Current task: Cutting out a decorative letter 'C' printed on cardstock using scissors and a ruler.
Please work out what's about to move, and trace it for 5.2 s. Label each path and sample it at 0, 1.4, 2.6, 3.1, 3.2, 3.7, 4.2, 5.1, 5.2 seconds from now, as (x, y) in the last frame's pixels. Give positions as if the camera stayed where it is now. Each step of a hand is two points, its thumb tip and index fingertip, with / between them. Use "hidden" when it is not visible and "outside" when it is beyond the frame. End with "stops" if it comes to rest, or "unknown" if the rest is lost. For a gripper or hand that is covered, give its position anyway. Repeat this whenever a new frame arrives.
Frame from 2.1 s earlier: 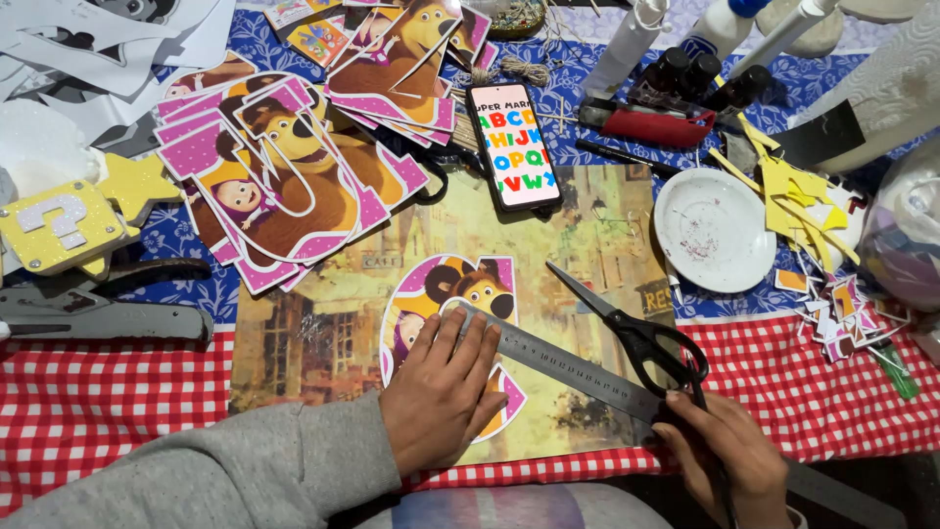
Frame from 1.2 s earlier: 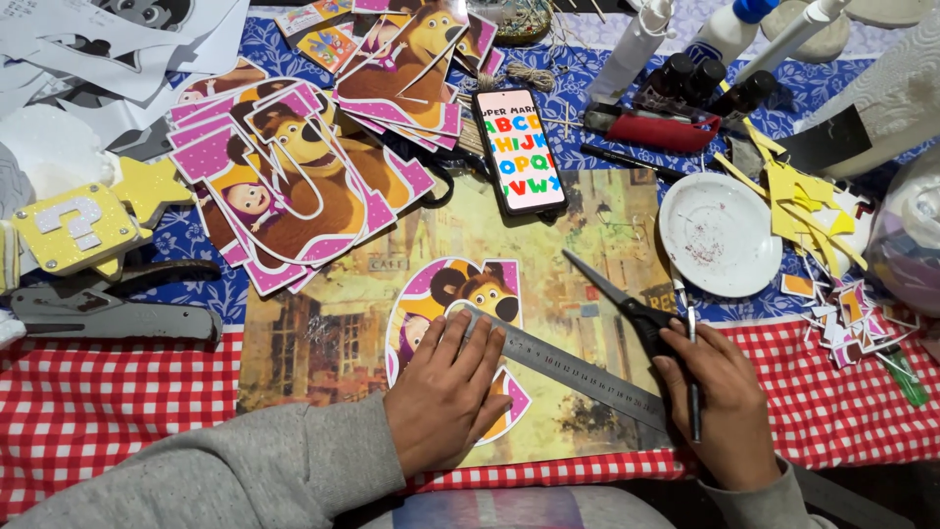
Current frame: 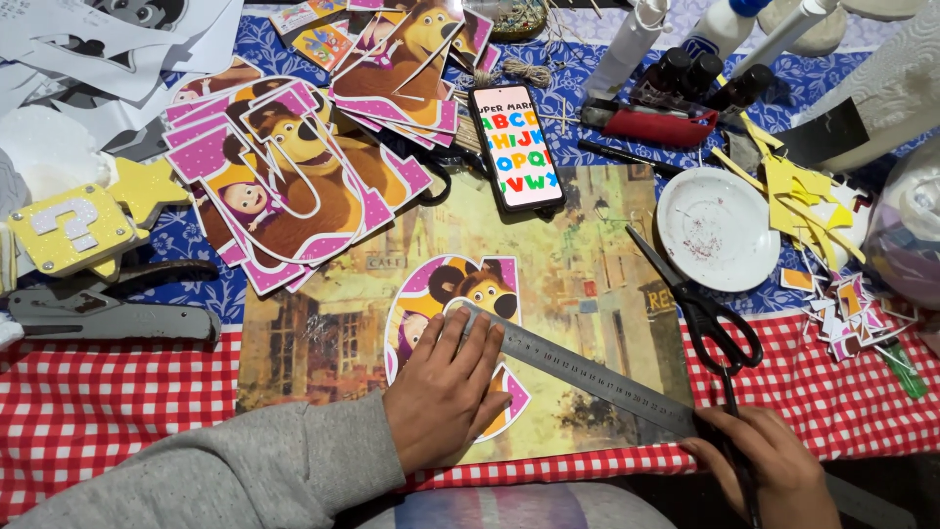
long steel ruler: (671, 414) (672, 418) (668, 411) (663, 399) (662, 400) (655, 395) stops
thin black pen: (740, 444) (755, 450) (731, 435) (724, 428) (721, 429) (710, 428) (709, 420) (716, 421) (718, 422)
left hand: (504, 398)/(493, 330) (504, 400)/(493, 329) (504, 395)/(488, 309) (501, 399)/(481, 296) (501, 394)/(479, 295) (501, 397)/(484, 298) stops
right hand: (694, 445)/(710, 409) (708, 457)/(709, 407) (689, 447)/(698, 401) (687, 432)/(693, 391) (683, 431)/(691, 392) (669, 421)/(679, 389) (674, 415)/(676, 387) (679, 417)/(682, 388) (681, 418)/(684, 389)

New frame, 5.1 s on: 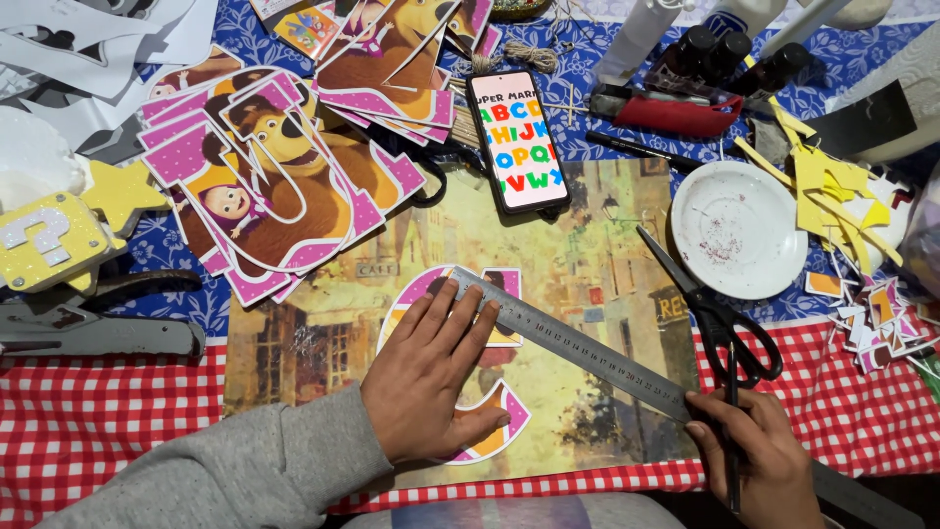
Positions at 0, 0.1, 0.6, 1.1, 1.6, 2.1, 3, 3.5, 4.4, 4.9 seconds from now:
long steel ruler: (670, 400) (671, 400) (666, 397) (668, 396) (668, 395) (662, 392) (660, 387) (661, 387) (654, 389) (652, 386)
thin black pen: (733, 431) (735, 432) (639, 370) (623, 379) (624, 383) (578, 300) (592, 355) (593, 363) (570, 291) (587, 302)
right hand: (693, 425)/(698, 395) (695, 426)/(699, 396) (603, 366)/(579, 335) (620, 400)/(592, 365) (601, 408)/(587, 374) (549, 281)/(520, 284) (577, 361)/(553, 331) (575, 362)/(556, 335) (531, 286)/(514, 272) (549, 291)/(536, 278)

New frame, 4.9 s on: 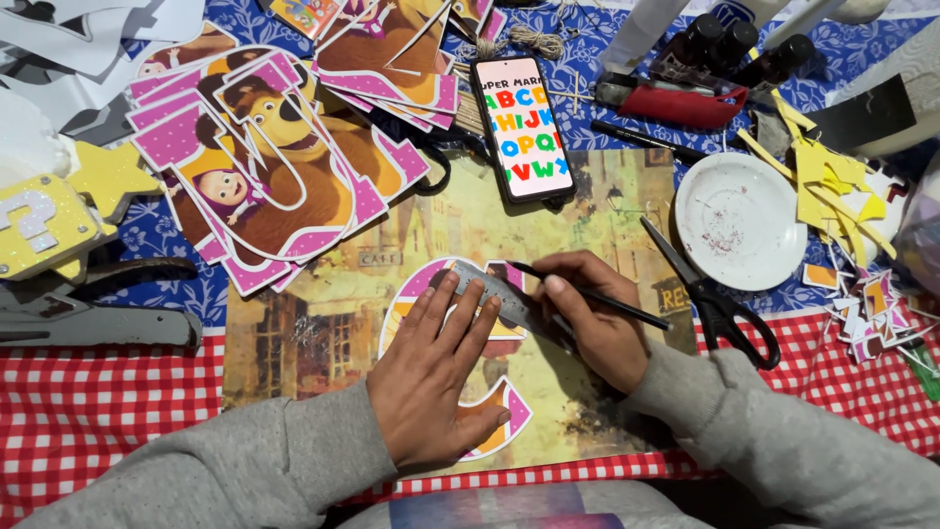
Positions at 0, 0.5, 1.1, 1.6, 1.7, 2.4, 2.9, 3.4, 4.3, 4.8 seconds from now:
thin black pen: (590, 295) (631, 404) (618, 396) (621, 396) (620, 395) (623, 394) (602, 289) (544, 253) (580, 271) (601, 279)
right hand: (552, 284)/(537, 270) (605, 407)/(598, 368) (592, 392)/(589, 351) (595, 390)/(594, 351) (595, 390)/(594, 350) (597, 382)/(596, 341) (572, 290)/(560, 263) (496, 261)/(492, 252) (530, 281)/(528, 273) (551, 291)/(548, 288)

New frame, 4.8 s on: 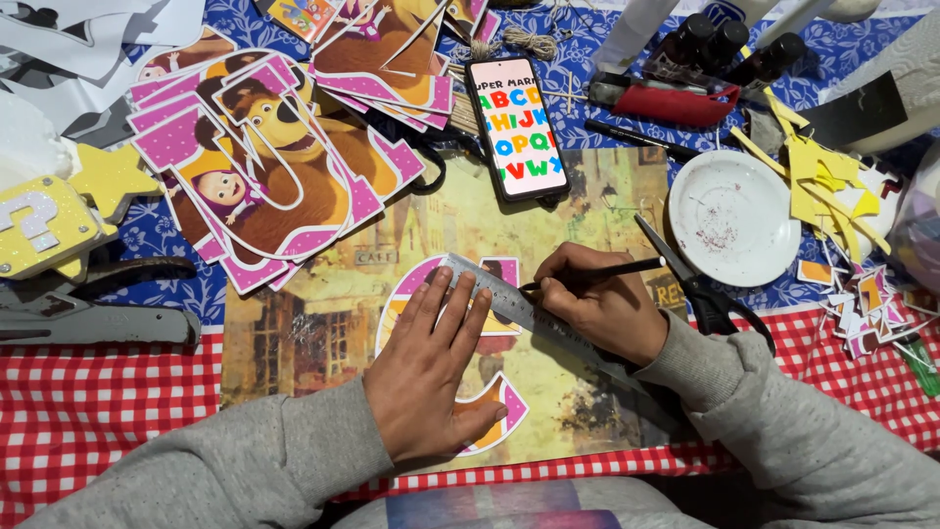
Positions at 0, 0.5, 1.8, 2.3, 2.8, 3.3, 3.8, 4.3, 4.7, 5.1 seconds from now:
printed cardstock letter C: (442, 350) (445, 348) (461, 365) (469, 372) stops
long steel ruler: (651, 382) (654, 385) (685, 400) (715, 355) (685, 388) (671, 396) (673, 399) (672, 404) (672, 402) (669, 411)
thin black pen: (593, 273) (637, 274) (805, 462) (838, 434) (780, 429) (762, 443) (764, 463) (767, 465) (840, 447) (672, 348)
left hand: (502, 405)/(478, 291) (503, 406)/(482, 292) (493, 430)/(516, 324) (503, 422)/(519, 360) (514, 444)/(519, 369) (517, 421)/(517, 331) stops
right hand: (544, 286)/(541, 283) (591, 280)/(577, 270) (760, 450)/(770, 431) (775, 426)/(790, 388) (719, 429)/(731, 383) (709, 441)/(720, 403) (715, 442)/(728, 415) (716, 445)/(730, 421) (799, 462)/(792, 416) (622, 335)/(605, 314)

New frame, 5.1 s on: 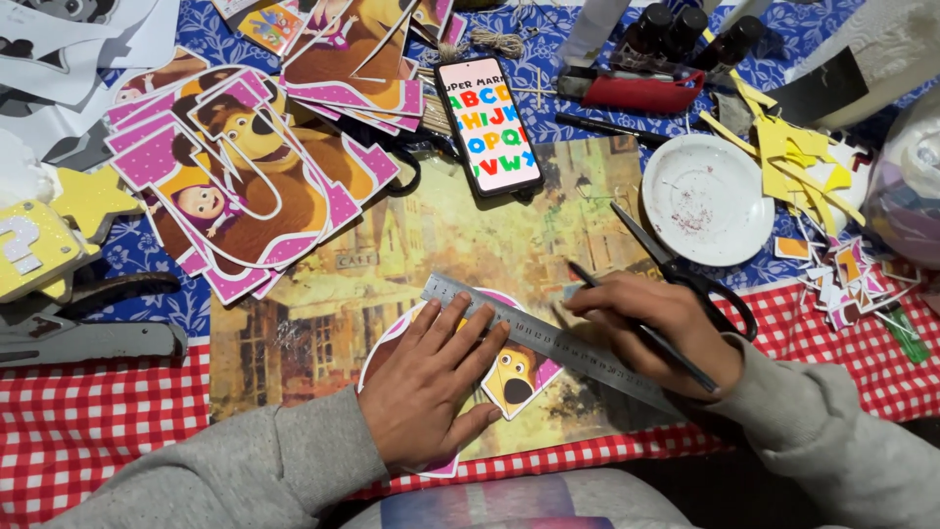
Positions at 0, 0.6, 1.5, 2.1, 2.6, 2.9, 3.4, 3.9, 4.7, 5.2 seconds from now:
thin black pen: (643, 329) (604, 383) (597, 392) (598, 390) (609, 331) (564, 279) (559, 285) (585, 296) (676, 378) (748, 447)
left hand: (498, 412)/(499, 326) (497, 408)/(495, 326) (499, 408)/(497, 325) (498, 408)/(497, 323) (495, 411)/(496, 324) (497, 413)/(496, 325) (497, 413)/(496, 325) (496, 411)/(497, 324) (498, 411)/(496, 331) (497, 410)/(480, 314)
right hand: (595, 320)/(577, 301) (583, 383)/(560, 357) (582, 387)/(558, 361) (583, 387)/(556, 357) (568, 316)/(551, 285) (516, 290)/(509, 279) (512, 294)/(504, 281) (536, 308)/(535, 301) (627, 356)/(613, 334) (761, 477)/(726, 418)

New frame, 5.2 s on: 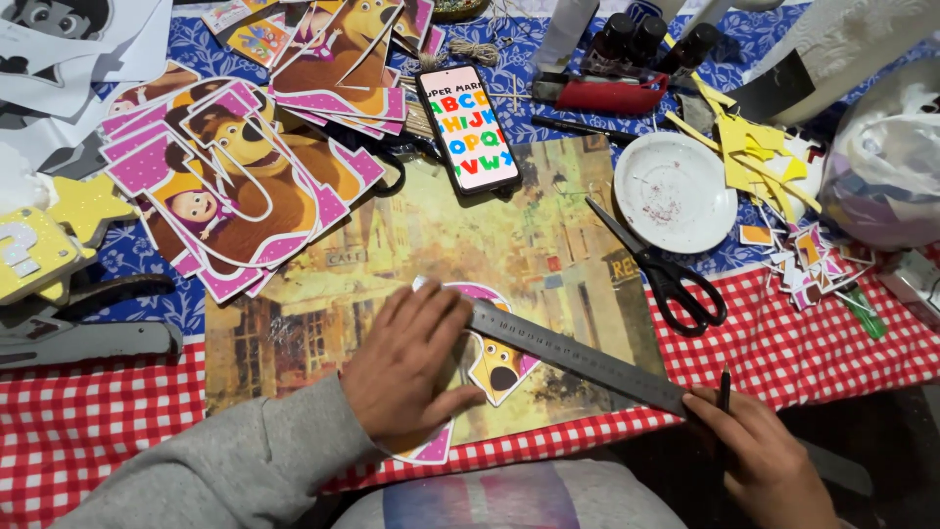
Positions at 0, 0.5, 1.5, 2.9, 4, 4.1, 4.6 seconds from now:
printed cardstock letter C: (439, 364) (439, 372) (414, 337) (420, 344) stops
long steel ruler: (639, 385) (704, 328) (675, 359) (603, 360) stops
thin black pen: (723, 426) (805, 440) (775, 421) (715, 407) (752, 416) (722, 419) (760, 419)
left hand: (481, 395)/(463, 302) (448, 388)/(439, 298) (453, 357)/(474, 321) (477, 393)/(475, 318) stops
right hand: (736, 456)/(702, 399) (777, 413)/(789, 394) (733, 406)/(750, 374) (680, 391)/(688, 369) (714, 418)/(710, 372) (670, 406)/(680, 369) (703, 391)/(669, 359)

